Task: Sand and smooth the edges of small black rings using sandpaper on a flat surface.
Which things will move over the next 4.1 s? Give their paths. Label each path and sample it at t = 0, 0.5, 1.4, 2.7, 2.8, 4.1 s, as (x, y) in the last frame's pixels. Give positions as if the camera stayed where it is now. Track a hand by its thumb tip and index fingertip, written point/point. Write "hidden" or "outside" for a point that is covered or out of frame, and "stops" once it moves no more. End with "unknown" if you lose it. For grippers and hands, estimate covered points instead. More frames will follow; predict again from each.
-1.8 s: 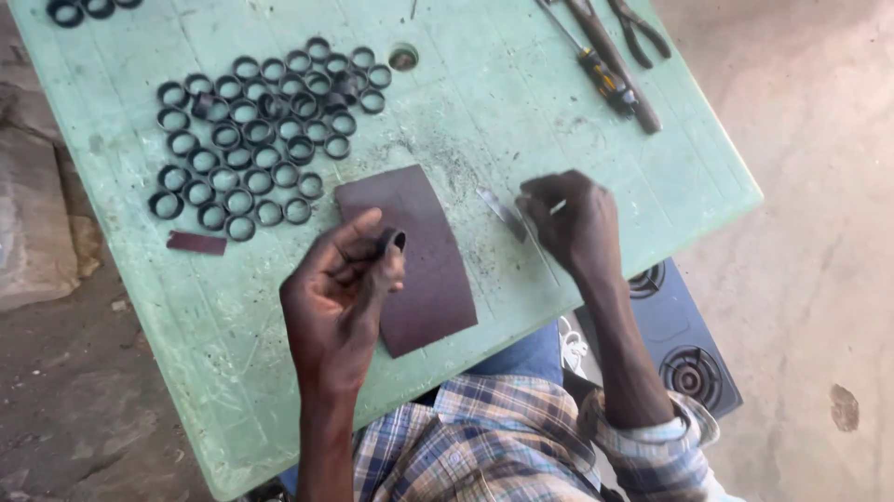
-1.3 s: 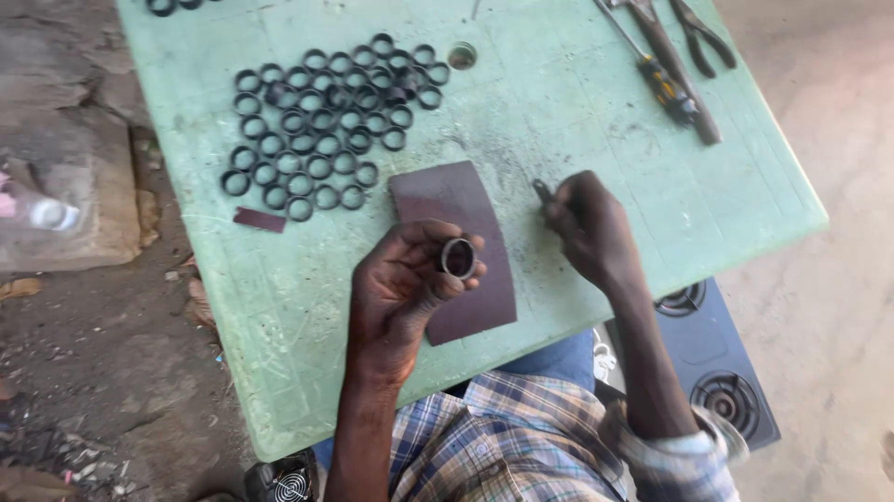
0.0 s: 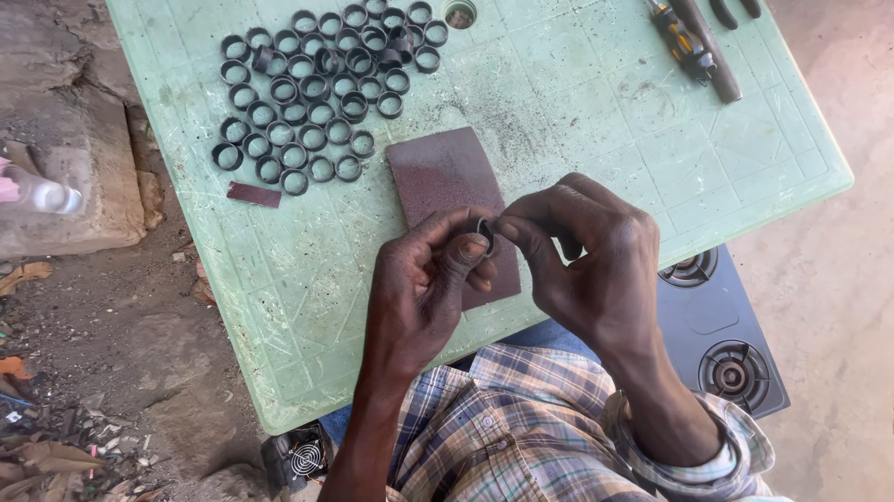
small metal blade: (493, 227) (490, 227) (494, 231) (503, 238) (503, 235) (502, 247)
left hand: (484, 245)/(494, 220) (480, 238)/(484, 215) (491, 251)/(485, 213) (485, 246)/(500, 220) (478, 243)/(502, 224) (512, 259)/(489, 203)
right hand: (499, 226)/(505, 217) (494, 234)/(505, 231) (503, 235)/(512, 229) (515, 234)/(525, 232) (516, 230)/(529, 228) (512, 245)/(518, 246)

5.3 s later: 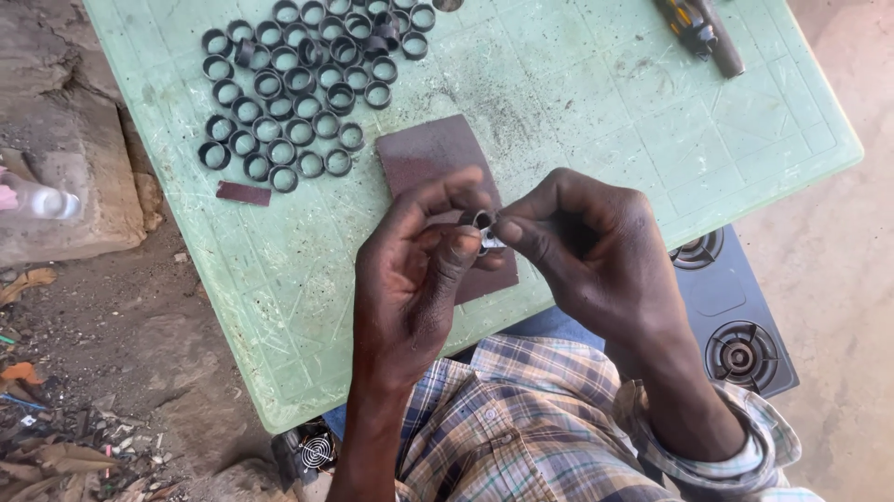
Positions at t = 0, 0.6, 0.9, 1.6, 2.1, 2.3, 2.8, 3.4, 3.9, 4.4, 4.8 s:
small black ring: (479, 231) (481, 220) (474, 227) (466, 229) (458, 216) (452, 220) (448, 215) (447, 213) (450, 227) (451, 227) (460, 228)
small metal blade: (492, 238) (495, 230) (488, 227) (489, 206) (472, 207) (463, 193) (469, 188) (514, 167) (480, 219) (469, 228) (474, 217)
left hand: (478, 217)/(474, 175) (494, 246)/(490, 192) (475, 232)/(484, 204) (448, 229)/(474, 206) (467, 239)/(454, 186) (463, 244)/(436, 173) (453, 238)/(428, 175) (461, 237)/(428, 170) (481, 260)/(450, 194) (475, 252)/(457, 198) (482, 260)/(473, 211)
right hand: (501, 231)/(510, 230) (502, 221)/(512, 220) (500, 215)/(512, 213) (503, 201)/(519, 201) (487, 223)/(501, 223) (480, 220)/(497, 217) (481, 198)/(493, 201) (534, 179)/(547, 178) (495, 237)/(501, 230) (481, 226)/(483, 231) (487, 224)/(491, 216)

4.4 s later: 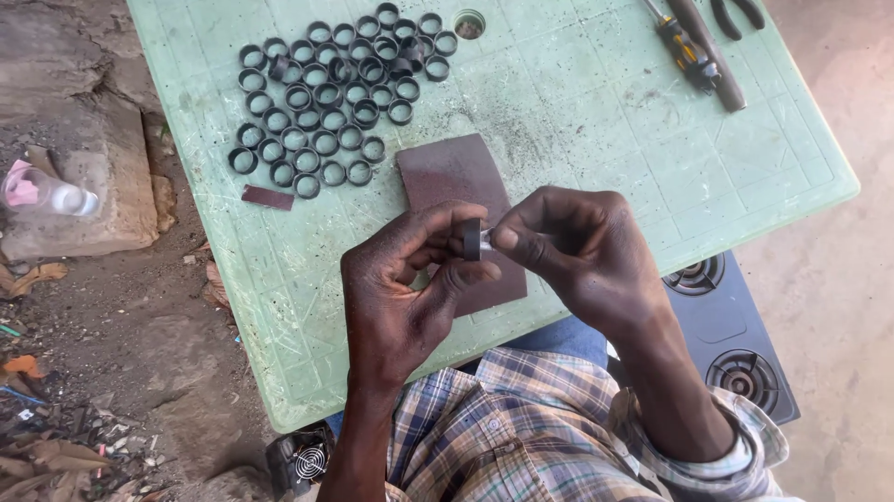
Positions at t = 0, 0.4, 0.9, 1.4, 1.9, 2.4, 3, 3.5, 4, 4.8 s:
small black ring: (472, 238) (481, 239) (472, 240) (470, 245) (464, 258) (486, 259) (475, 247) (478, 250) (481, 262) (457, 254)
small metal blade: (487, 241) (495, 230) (494, 240) (492, 230) (522, 251) (510, 250) (496, 250) (492, 249) (492, 243) (506, 241)
left hand: (494, 262)/(478, 212) (502, 268)/(492, 224) (494, 259)/(468, 210) (469, 244)/(478, 227) (464, 269)/(456, 227) (477, 246)/(487, 240) (494, 262)/(472, 218) (489, 265)/(481, 231) (467, 245)/(485, 236) (439, 265)/(441, 222)
right hand: (499, 239)/(501, 244) (506, 236)/(509, 229) (503, 240)/(508, 241) (499, 231)/(512, 233) (539, 258)/(536, 257) (495, 245)/(510, 238) (508, 250)/(515, 251) (503, 261)/(509, 260) (496, 253)/(509, 244) (509, 256)/(521, 253)

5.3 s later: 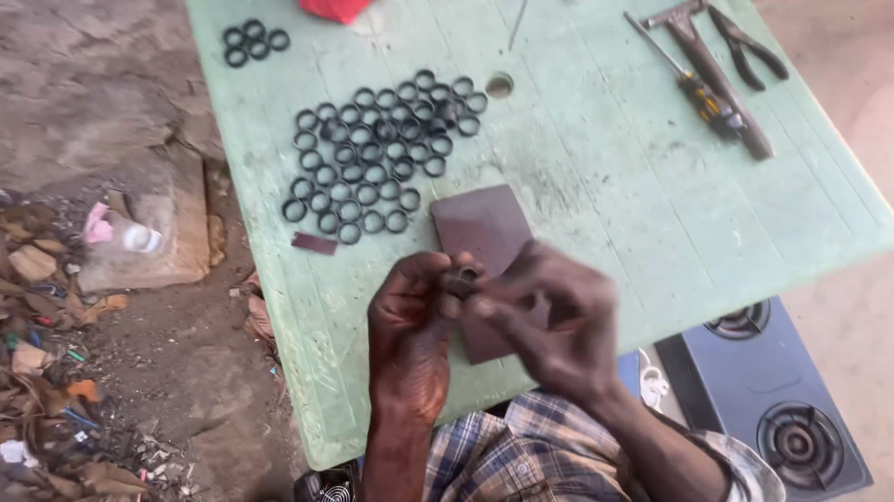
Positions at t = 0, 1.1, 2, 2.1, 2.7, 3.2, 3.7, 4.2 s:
small black ring: (460, 283) (283, 78) (283, 78) (283, 78) (283, 78) (283, 78) (283, 78) hidden
small metal blade: hidden (587, 213) hidden hidden hidden (544, 198) stops
small black ring: hidden hidden (523, 249) (546, 237) (531, 205) (532, 217) (523, 203) (517, 166)
left hand: (455, 299)/(443, 265) (393, 114)/(389, 105) (516, 269)/(502, 227) (522, 275)/(484, 219) (558, 272)/(500, 231) (563, 266)/(505, 229) (565, 268)/(509, 230) (567, 270)/(518, 239)
right hand: (481, 305)/(491, 305) (602, 228)/(605, 223) (526, 270)/(520, 229) (534, 269)/(529, 230) (532, 218)/(520, 201) (534, 213)/(526, 193) (521, 219)/(512, 199) (533, 182)/(524, 169)

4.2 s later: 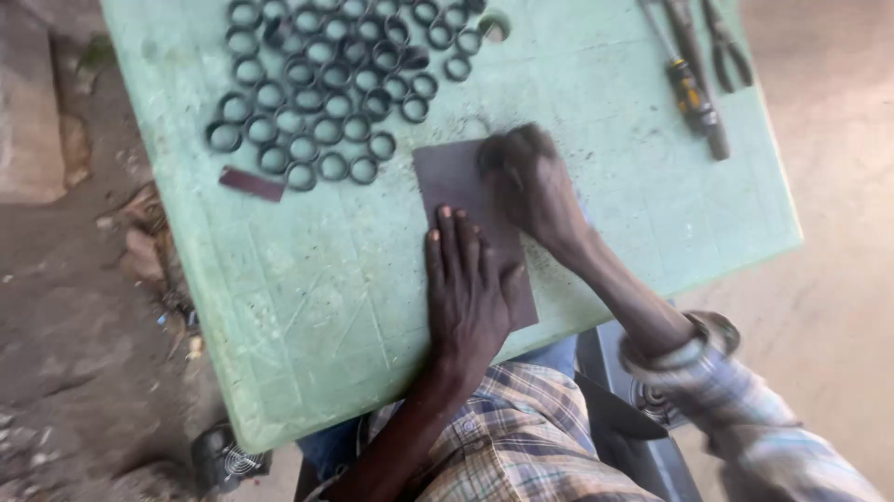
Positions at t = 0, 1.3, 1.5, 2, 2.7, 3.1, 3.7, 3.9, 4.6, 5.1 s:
small black ring: (492, 155) (511, 125) (487, 177) (496, 192) (471, 188) (468, 180) (487, 163) (483, 156) (480, 157) (475, 186)
left hand: (527, 277)/(478, 236) (517, 271)/(471, 231) (516, 269)/(468, 230) (515, 267)/(466, 227) (518, 262)/(472, 221) (516, 263)/(470, 220) (512, 262)/(462, 227) (512, 262)/(465, 221) (520, 264)/(470, 233) (521, 263)/(471, 226)
right hand: (505, 176)/(499, 160) (519, 148)/(522, 132) (495, 193)/(498, 161) (501, 213)/(496, 167) (498, 204)/(472, 169) (488, 179)/(480, 159) (487, 187)/(481, 169) (483, 193)/(464, 176) (479, 172)/(498, 167) (492, 162)/(497, 152)

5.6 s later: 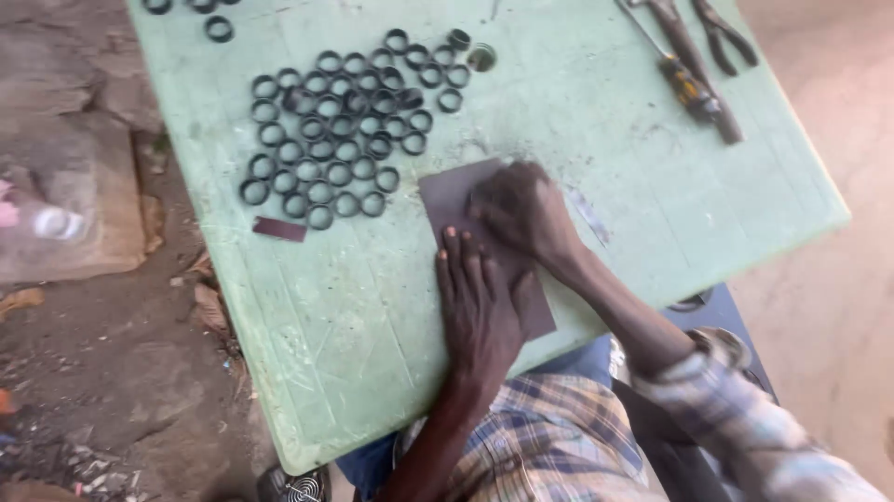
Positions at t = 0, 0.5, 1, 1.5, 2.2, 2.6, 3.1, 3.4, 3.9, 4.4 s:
small black ring: (481, 199) (479, 189) (482, 176) (484, 130) (471, 158) (468, 164) (451, 180) (466, 167) (467, 177) (438, 191)
large maroon sandpaper sheet: (487, 255) (485, 276) (478, 272) (472, 237) (487, 267) (483, 247) (469, 254) (475, 245) (484, 252) (472, 260)
left hand: (525, 265)/(476, 234) (451, 194)/(450, 203) (455, 225)/(453, 161) (448, 196)/(449, 148) (457, 222)/(447, 152) (449, 218)/(458, 157) (453, 201)/(458, 145) (450, 205)/(457, 158) (461, 210)/(462, 160) (454, 203)/(454, 169)
right hand: (472, 214)/(480, 192) (477, 192)/(489, 177) (487, 201)/(474, 172) (478, 153)/(485, 148) (487, 162)/(478, 130) (463, 181)/(471, 149) (451, 191)/(451, 168) (466, 190)/(467, 167) (476, 171)/(480, 151) (440, 194)/(454, 178)

